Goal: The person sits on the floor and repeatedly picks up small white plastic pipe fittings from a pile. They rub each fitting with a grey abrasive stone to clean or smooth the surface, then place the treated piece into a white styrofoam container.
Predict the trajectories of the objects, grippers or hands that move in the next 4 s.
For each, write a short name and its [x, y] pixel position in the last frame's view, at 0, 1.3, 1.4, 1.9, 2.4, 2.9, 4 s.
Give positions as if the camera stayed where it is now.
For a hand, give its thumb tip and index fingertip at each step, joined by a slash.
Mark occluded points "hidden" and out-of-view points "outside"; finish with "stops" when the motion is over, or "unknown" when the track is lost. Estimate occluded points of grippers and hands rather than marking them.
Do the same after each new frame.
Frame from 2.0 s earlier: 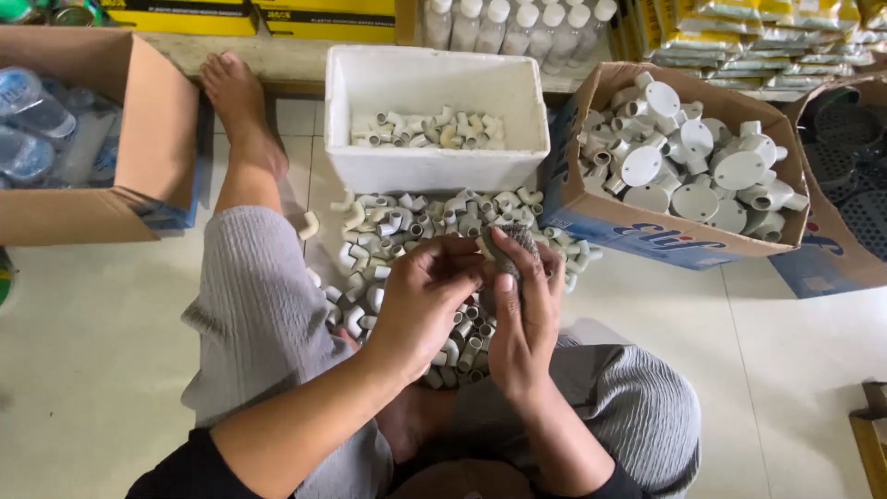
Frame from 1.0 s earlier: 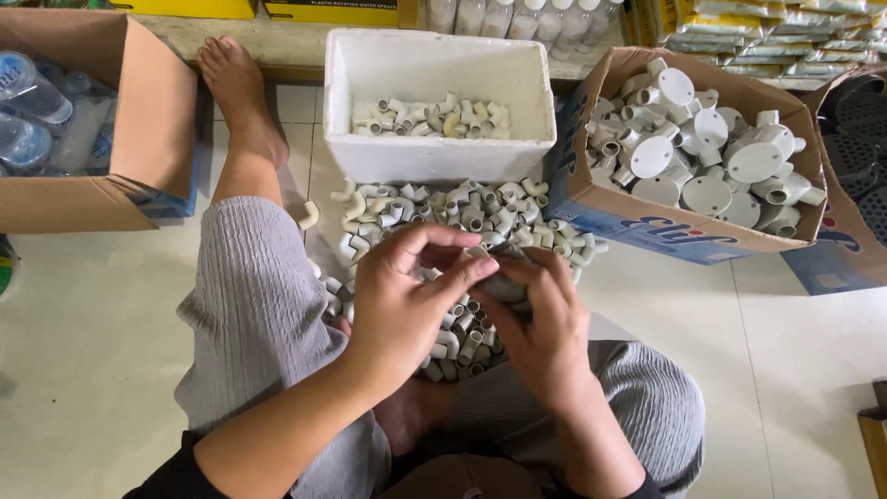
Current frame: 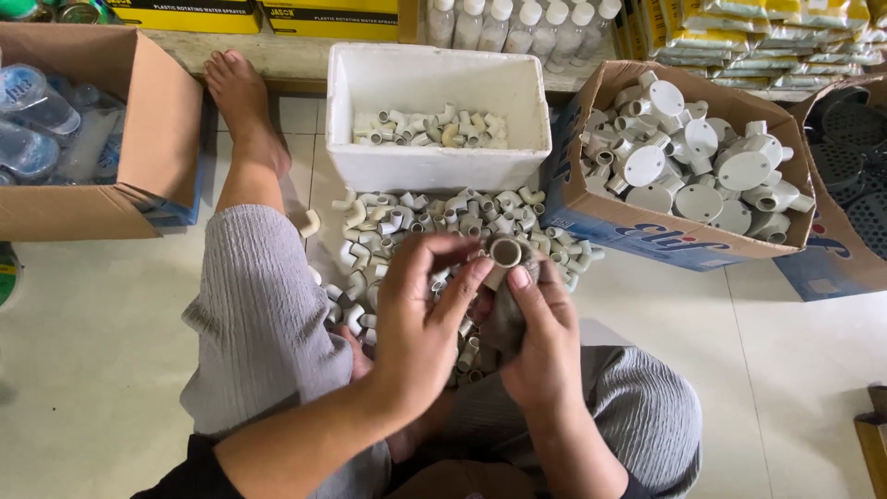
grey abrasive pad: [507, 302] [504, 302] [514, 316] [533, 285] [502, 283] [506, 293] [533, 300]
off-white plastic elbow fitting: [500, 259] [496, 298] [508, 302] [507, 293] [482, 252] [478, 266] [454, 217]
left hand: [482, 265]/[474, 245] [488, 293]/[490, 313] [506, 306]/[487, 327] [505, 324]/[495, 293] [488, 262]/[501, 280] [458, 249]/[470, 261] [453, 220]/[449, 208]
right hand: [516, 274]/[508, 251] [531, 259]/[506, 286] [532, 254]/[503, 282] [526, 294]/[511, 263] [472, 296]/[514, 238] [480, 296]/[483, 283] [538, 265]/[532, 265]

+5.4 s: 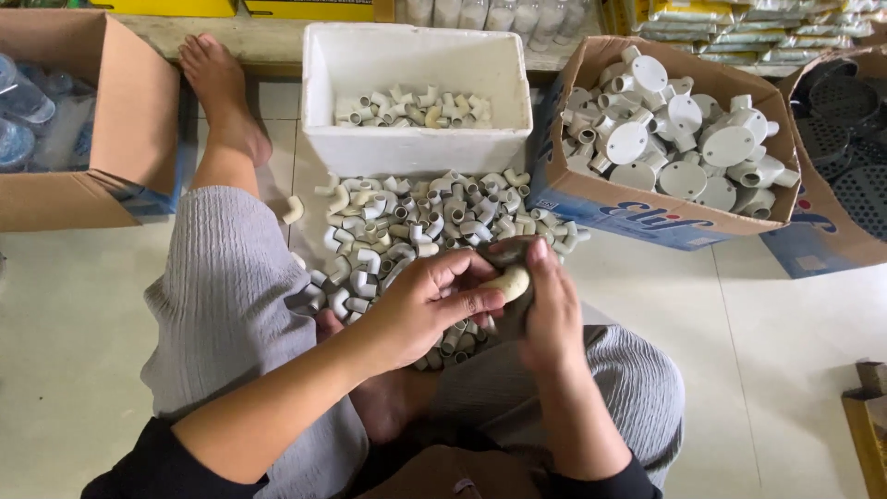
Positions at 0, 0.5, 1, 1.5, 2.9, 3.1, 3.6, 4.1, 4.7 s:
grey abrasive pad: [509, 277] [481, 271] [489, 260] [486, 271] [504, 254] [482, 244] [489, 266] [508, 272] [522, 277]
cream plastic elbow fitting: [507, 284] [450, 252] [462, 255] [453, 250] [451, 226] [470, 251] [451, 254] [502, 301] hidden
yellowed plastic elbow fitting: [294, 209] [294, 209] [294, 209] [294, 209] [294, 209] [294, 209] [294, 209] [294, 209] [339, 214]
left hand: [506, 298]/[506, 292] [436, 238]/[460, 254] [454, 236]/[467, 252] [458, 254]/[455, 240] [464, 246]/[468, 236] [472, 266]/[477, 267] [446, 260]/[438, 253] [486, 307]/[496, 318] [340, 225]/[333, 220]
right hand: [538, 251]/[499, 246] [471, 295]/[461, 275] [478, 285]/[489, 223] [453, 287]/[488, 248] [522, 237]/[522, 211] [504, 264]/[481, 208] [468, 282]/[473, 246] [491, 259]/[479, 277] [519, 255]/[507, 252]

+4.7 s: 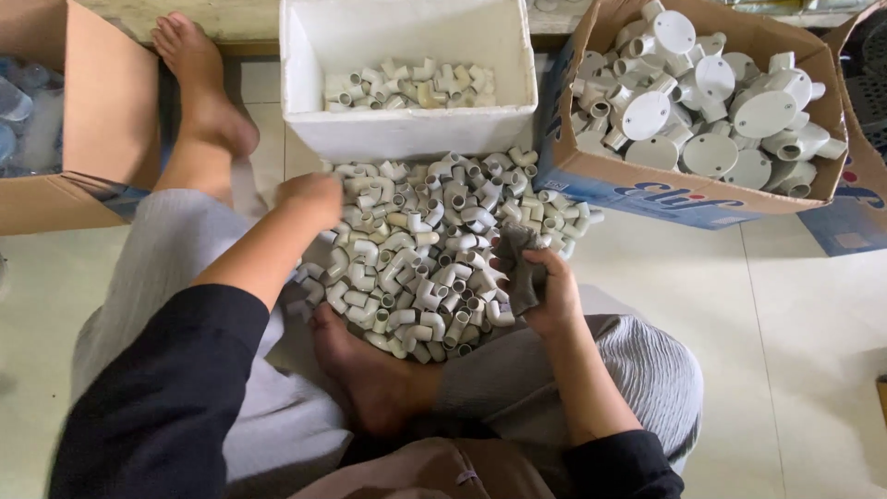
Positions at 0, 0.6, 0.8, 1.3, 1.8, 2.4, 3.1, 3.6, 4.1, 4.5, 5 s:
grey abrasive pad: [523, 269] [513, 269] [503, 271] [427, 264] [505, 312] [451, 269] [444, 366] [437, 298] [423, 318] [479, 320] [449, 282]
yellowed plastic elbow fitting: [312, 211] [361, 213] [376, 214] [377, 242] [379, 326] [392, 231] [384, 324] [372, 276] [369, 273] [390, 293] [391, 254]
left hand: [331, 214]/[324, 209] [333, 215]/[312, 201] [388, 201]/[391, 205] [405, 235]/[425, 239] [447, 277]/[449, 300] [375, 203]/[397, 212] [419, 276]/[429, 284] [402, 238]/[415, 239] [399, 238]/[419, 234] [429, 266]/[415, 234] [402, 227]/[417, 236]
right hand: [519, 247]/[507, 242] [512, 249]/[503, 242] [507, 251]/[495, 233] [419, 295]/[428, 222] [472, 245]/[442, 263] [440, 275]/[419, 265] [452, 326]/[416, 327] [403, 290]/[441, 279] [438, 285]/[435, 226] [493, 242]/[454, 263] [457, 278]/[438, 260]

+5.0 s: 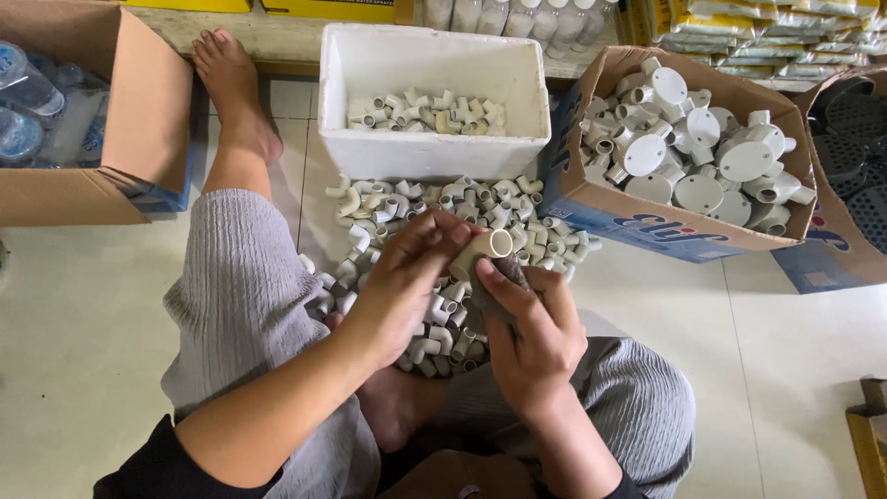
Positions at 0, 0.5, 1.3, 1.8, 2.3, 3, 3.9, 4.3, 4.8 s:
grey abrasive pad: [496, 287] [490, 271] [499, 303] [517, 382] [510, 338] [525, 314] [517, 301] [504, 298] [495, 285]
yellowed plastic elbow fitting: [481, 249] [480, 267] [478, 293] hidden hidden hidden hidden hidden hidden
left hand: [462, 235]/[473, 244] [483, 250]/[508, 266] [477, 261]/[480, 281] [504, 328]/[489, 312] [425, 157]/[412, 161] [364, 276]/[334, 264] [486, 237]/[473, 237] [477, 250]/[466, 223] [490, 254]/[472, 250]
right hand: [500, 285]/[491, 265] [481, 302]/[501, 235] [502, 265]/[497, 256] [474, 321]/[454, 332] [506, 336]/[493, 300] [532, 304]/[508, 281] [540, 264]/[487, 271] [488, 291]/[500, 245] [506, 277]/[486, 250]

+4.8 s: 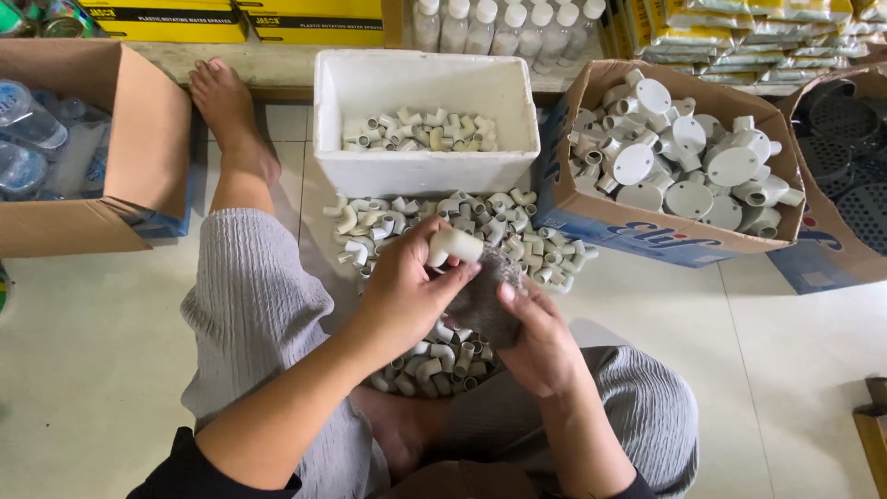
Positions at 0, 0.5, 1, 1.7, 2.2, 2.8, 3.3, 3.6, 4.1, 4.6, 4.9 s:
grey abrasive pad: [486, 297] [517, 265] [475, 261] [479, 268] [509, 327] [485, 291] [505, 279] [495, 269] [501, 274] [489, 322] [498, 268]
white plastic elbow fitting: [452, 245] [472, 255] [467, 259] [459, 265] [483, 268] [465, 250] [465, 276] [468, 281] [473, 251] [474, 248] [483, 274]
left hand: [479, 267]/[461, 264] [464, 237]/[486, 269] [439, 245]/[466, 281] [456, 259]/[447, 286] [467, 267]/[471, 251] [463, 248]/[462, 261] [461, 245]/[476, 260] [460, 253]/[465, 277] [469, 260]/[464, 259] [472, 277]/[457, 244] [482, 280]/[477, 264]
right hand: [497, 289]/[477, 263] [536, 281]/[528, 228] [460, 295]/[463, 248] [474, 283]/[464, 246] [502, 276]/[482, 282] [454, 282]/[464, 276] [532, 276]/[508, 252] [500, 277]/[494, 234] [528, 255]/[513, 214] [503, 285]/[473, 299] [515, 295]/[509, 236]

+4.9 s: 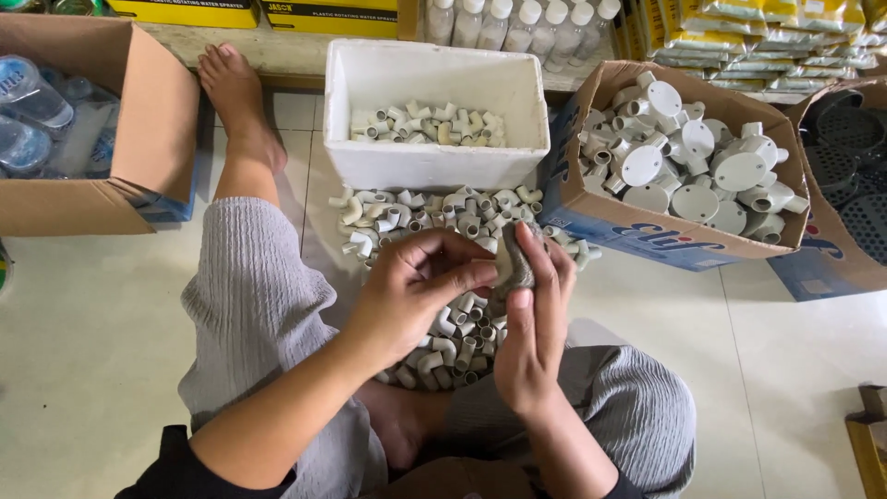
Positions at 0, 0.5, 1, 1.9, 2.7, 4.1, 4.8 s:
grey abrasive pad: [514, 263] [488, 280] [504, 278] [533, 274] [526, 322] [521, 331] [480, 287]
white plastic elbow fitting: [499, 269] [458, 280] [475, 278] [506, 273] [463, 81] hidden hidden
left hand: [497, 275]/[493, 259] [465, 255]/[455, 253] [485, 319]/[464, 307] [497, 293]/[482, 278] [469, 91]/[438, 91] [483, 300]/[469, 285] [457, 276]/[497, 277]
right hand: [531, 290]/[526, 231] [474, 311]/[475, 259] [471, 329]/[469, 299] [508, 291]/[522, 245] [527, 302]/[520, 289] [560, 304]/[491, 300] [500, 297]/[476, 266]

